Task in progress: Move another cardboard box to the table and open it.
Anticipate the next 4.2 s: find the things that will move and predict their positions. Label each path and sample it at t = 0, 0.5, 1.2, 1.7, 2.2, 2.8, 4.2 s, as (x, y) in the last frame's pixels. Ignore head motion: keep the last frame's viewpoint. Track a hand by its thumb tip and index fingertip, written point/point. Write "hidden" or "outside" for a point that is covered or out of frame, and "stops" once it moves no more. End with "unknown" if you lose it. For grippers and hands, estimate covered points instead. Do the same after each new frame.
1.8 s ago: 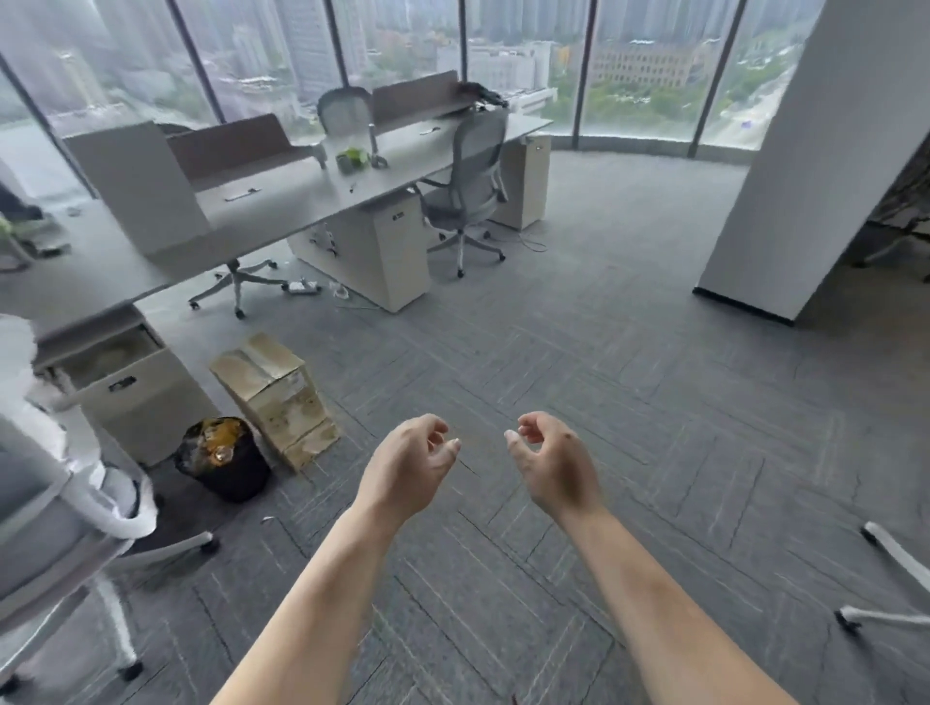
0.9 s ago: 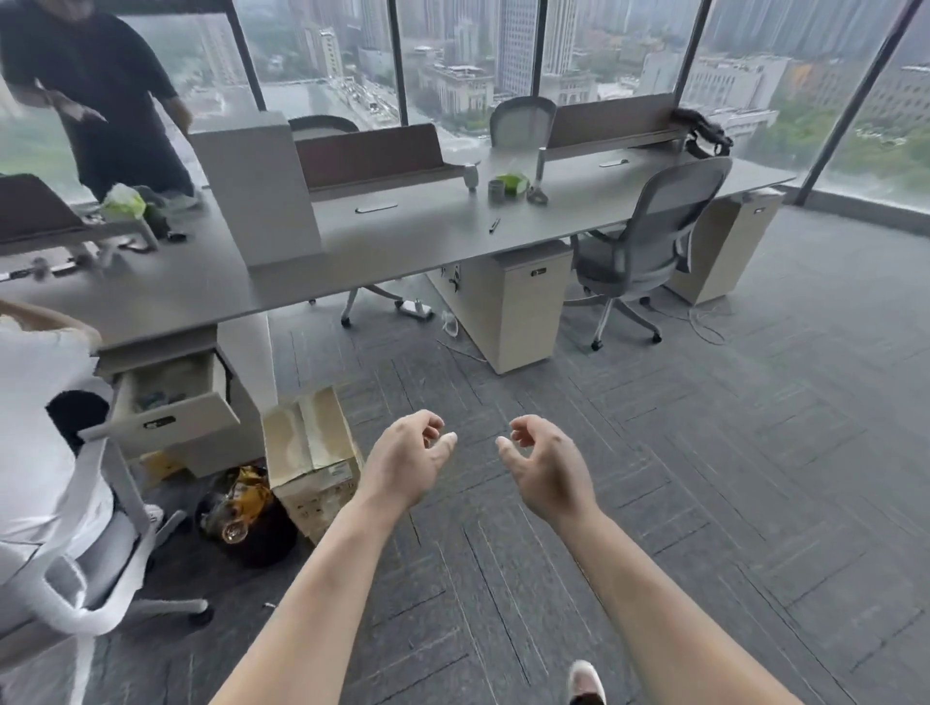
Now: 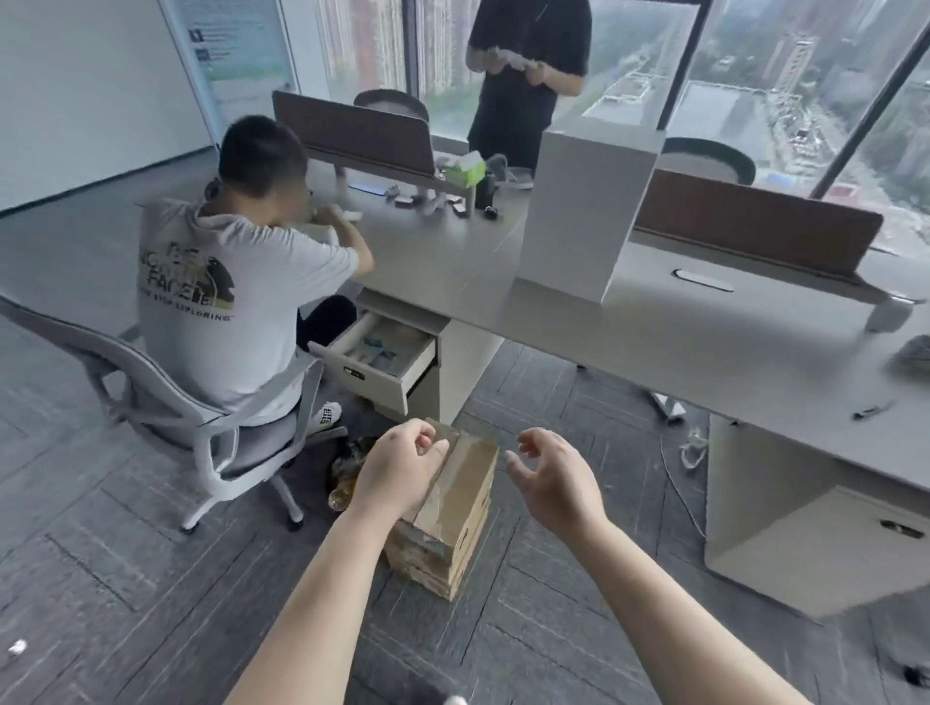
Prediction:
brown cardboard box: (448, 491) (448, 491) (448, 491) (437, 486) (448, 431) (537, 331) (757, 297)
left hand: (442, 438)/(434, 436) (427, 379)/(415, 380) (435, 462)/(414, 467) (434, 493)/(393, 502) (434, 436)/(389, 436) (495, 309)/(452, 305) (732, 261)/(720, 264)
right hand: (508, 451)/(519, 439) (473, 367)/(475, 361) (457, 436)/(454, 426) (447, 460)/(447, 432) (466, 396)/(468, 376) (587, 301)/(603, 278) (811, 290)/(837, 290)

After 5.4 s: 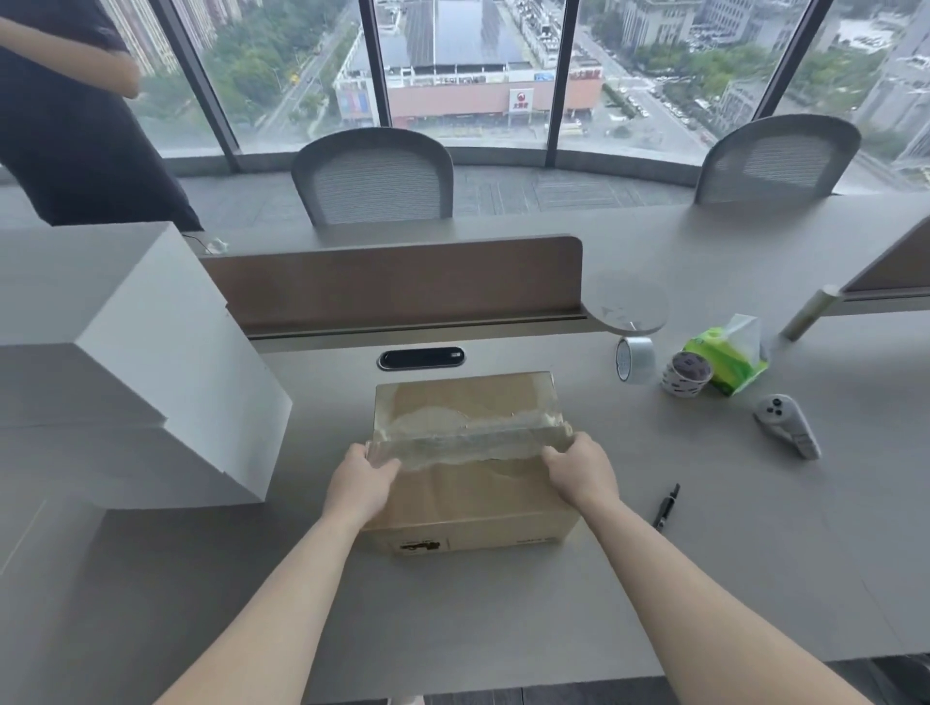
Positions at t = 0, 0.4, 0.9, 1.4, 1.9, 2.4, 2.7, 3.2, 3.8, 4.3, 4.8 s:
brown cardboard box: (469, 462) (479, 477) (480, 499) (476, 496) (473, 500) (468, 480) (470, 451) (471, 442) (472, 448) (468, 469) (469, 479)
left hand: (395, 456)/(376, 453) (361, 460)/(352, 490) (409, 531)/(383, 520) (389, 490)/(370, 494) (392, 435)/(385, 441) (383, 360)/(376, 373) (389, 330)/(379, 334) (416, 359)/(388, 329) (425, 381)/(427, 366) (441, 460)/(459, 442) (446, 447)/(456, 443)
right hand: (549, 447)/(568, 447) (597, 412)/(592, 465) (561, 515)/(570, 538) (551, 462)/(562, 457) (540, 423)/(545, 432) (540, 359)/(551, 363) (537, 322)/(545, 324) (503, 351)/(513, 323) (500, 367)/(496, 370) (484, 454)/(474, 444) (493, 465)/(490, 463)

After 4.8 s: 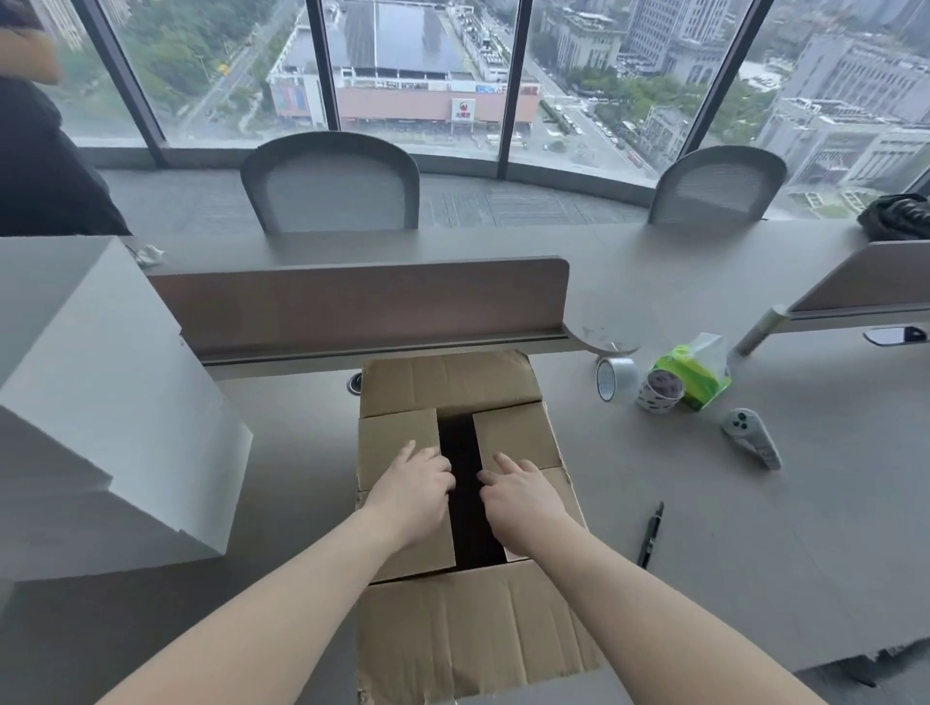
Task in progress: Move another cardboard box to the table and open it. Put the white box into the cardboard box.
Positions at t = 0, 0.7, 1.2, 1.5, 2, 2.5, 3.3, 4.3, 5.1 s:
brown cardboard box: (468, 516) (448, 515) (472, 506) (462, 513) (463, 504) (466, 503) (462, 502) (460, 485) (460, 485)
white box: (80, 356) (80, 356) (80, 356) (80, 356) (80, 356) (80, 356) (80, 356) (80, 356) outside
left hand: (445, 485)/(454, 478) (370, 501)/(367, 508) (393, 486)/(379, 479) (391, 481)/(377, 481) (395, 476)/(378, 465) (465, 484)/(449, 469) (411, 527)/(386, 506) (354, 473)/(330, 452) outside
right hand: (496, 501)/(489, 497) (520, 470)/(509, 462) (578, 461)/(586, 438) (551, 484)/(559, 454) (553, 466)/(555, 444) (610, 446)/(657, 400) (561, 502)/(558, 493) (413, 440)/(421, 397) outside/(31, 314)

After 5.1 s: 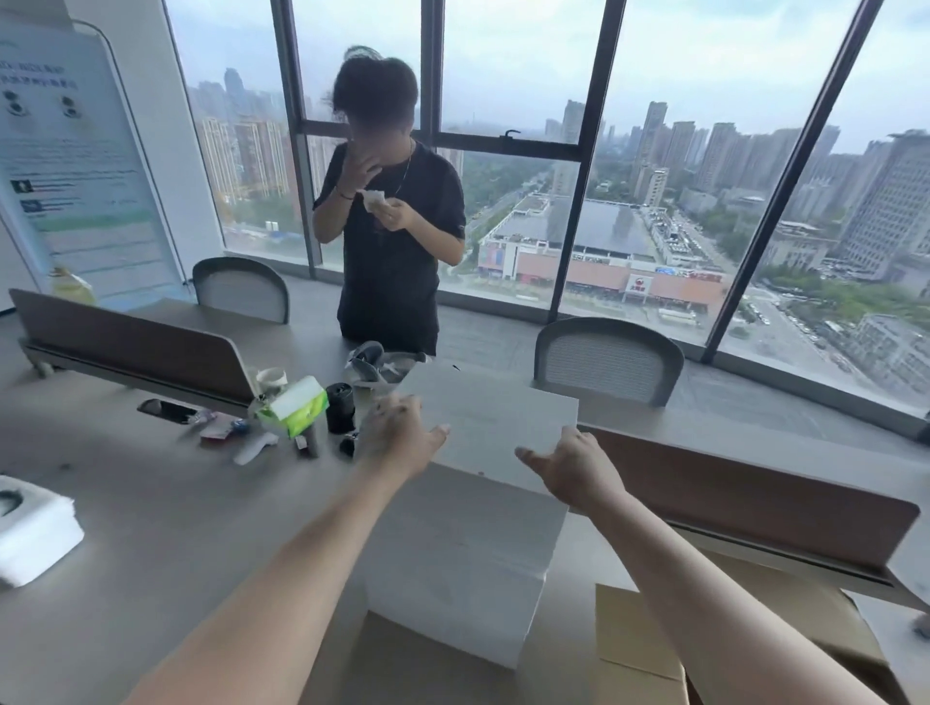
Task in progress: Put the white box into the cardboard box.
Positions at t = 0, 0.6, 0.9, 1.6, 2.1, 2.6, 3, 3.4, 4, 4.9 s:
white box: (480, 465) (476, 462) (504, 451) (793, 595) outside outside outside outside outside outside
left hand: (445, 422)/(413, 406) (434, 427)/(375, 409) (463, 414)/(411, 402) (802, 574)/(711, 537) outside/(802, 694) outside/(771, 693) outside/(746, 697) outside outside outside
right hand: (518, 448)/(558, 446) (500, 444)/(563, 447) (537, 430)/(589, 444) outside outside outside outside outside outside outside

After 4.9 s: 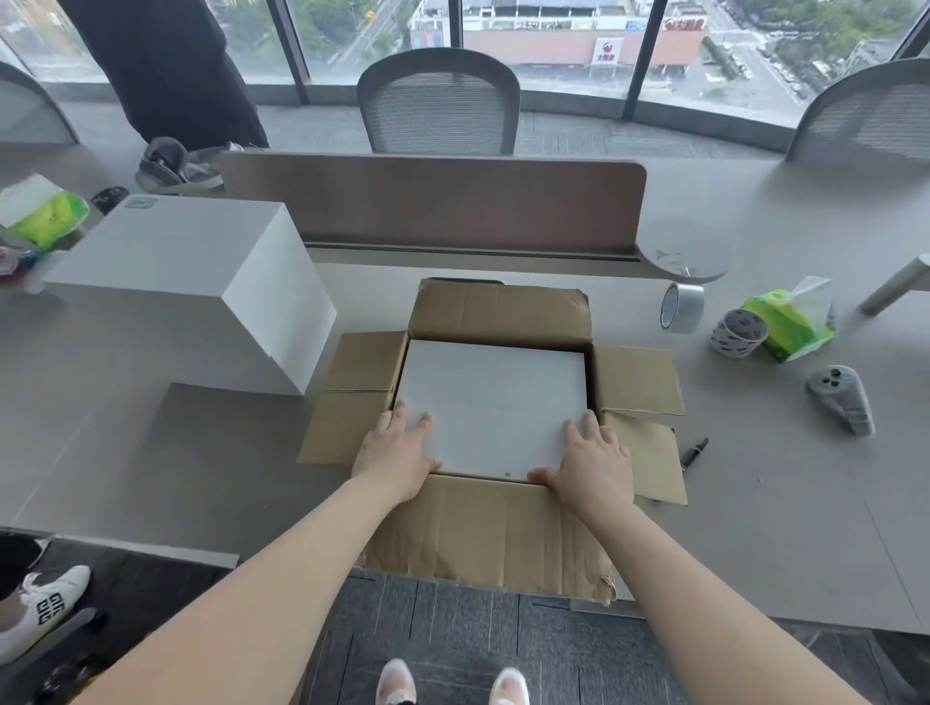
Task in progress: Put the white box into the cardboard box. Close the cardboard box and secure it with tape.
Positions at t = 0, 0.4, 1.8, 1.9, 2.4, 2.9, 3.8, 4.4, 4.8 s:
brown cardboard box: (494, 465) (494, 465) (496, 428) (498, 427) (499, 424) (498, 403) (497, 407) (505, 426) (508, 430)
white box: (494, 410) (492, 407) (497, 391) stops
left hand: (439, 452)/(426, 406) (435, 444)/(424, 410) (389, 463)/(394, 471) (393, 456)/(394, 455) (379, 471)/(378, 457) (368, 425)/(372, 444) (437, 399)/(418, 383) (442, 307)/(431, 297) (440, 291)/(422, 279)
right hand: (529, 465)/(572, 414) (533, 466)/(569, 427) (569, 477)/(567, 493) (569, 474)/(567, 490) (579, 513)/(601, 497) (590, 453)/(612, 455) (586, 385)/(590, 381) (569, 317)/(586, 308) (563, 303)/(594, 286)

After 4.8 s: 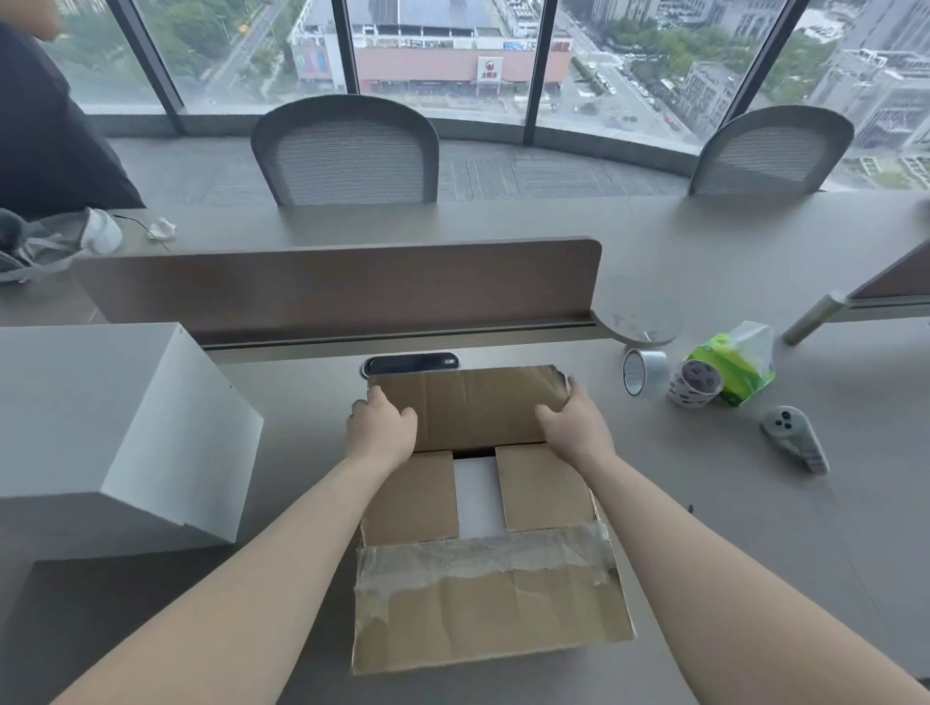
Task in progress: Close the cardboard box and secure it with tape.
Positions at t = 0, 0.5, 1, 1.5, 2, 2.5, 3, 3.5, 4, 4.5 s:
brown cardboard box: (484, 520) (467, 529) (469, 523) (485, 529) (493, 533) stops
roll of clear tape: (645, 372) (645, 372) (645, 372) (645, 372) (645, 372) (645, 372) (643, 374) (649, 372) (650, 384) (569, 434)
left hand: (401, 408)/(374, 391) (392, 464)/(386, 495) (428, 547)/(423, 558) (445, 539)/(438, 529) (552, 476)/(541, 464) (639, 387)/(619, 385) (641, 352)/(623, 348) (654, 336)/(642, 354) (656, 344)/(624, 339) (548, 383)/(538, 395)
right hand: (545, 407)/(571, 377) (574, 452)/(587, 459) (554, 533)/(555, 539) (541, 546)/(544, 533) (627, 496)/(627, 490) (688, 395)/(680, 394) (656, 344)/(653, 354) (656, 353)/(658, 351) (658, 351)/(657, 351) (562, 389)/(558, 397)

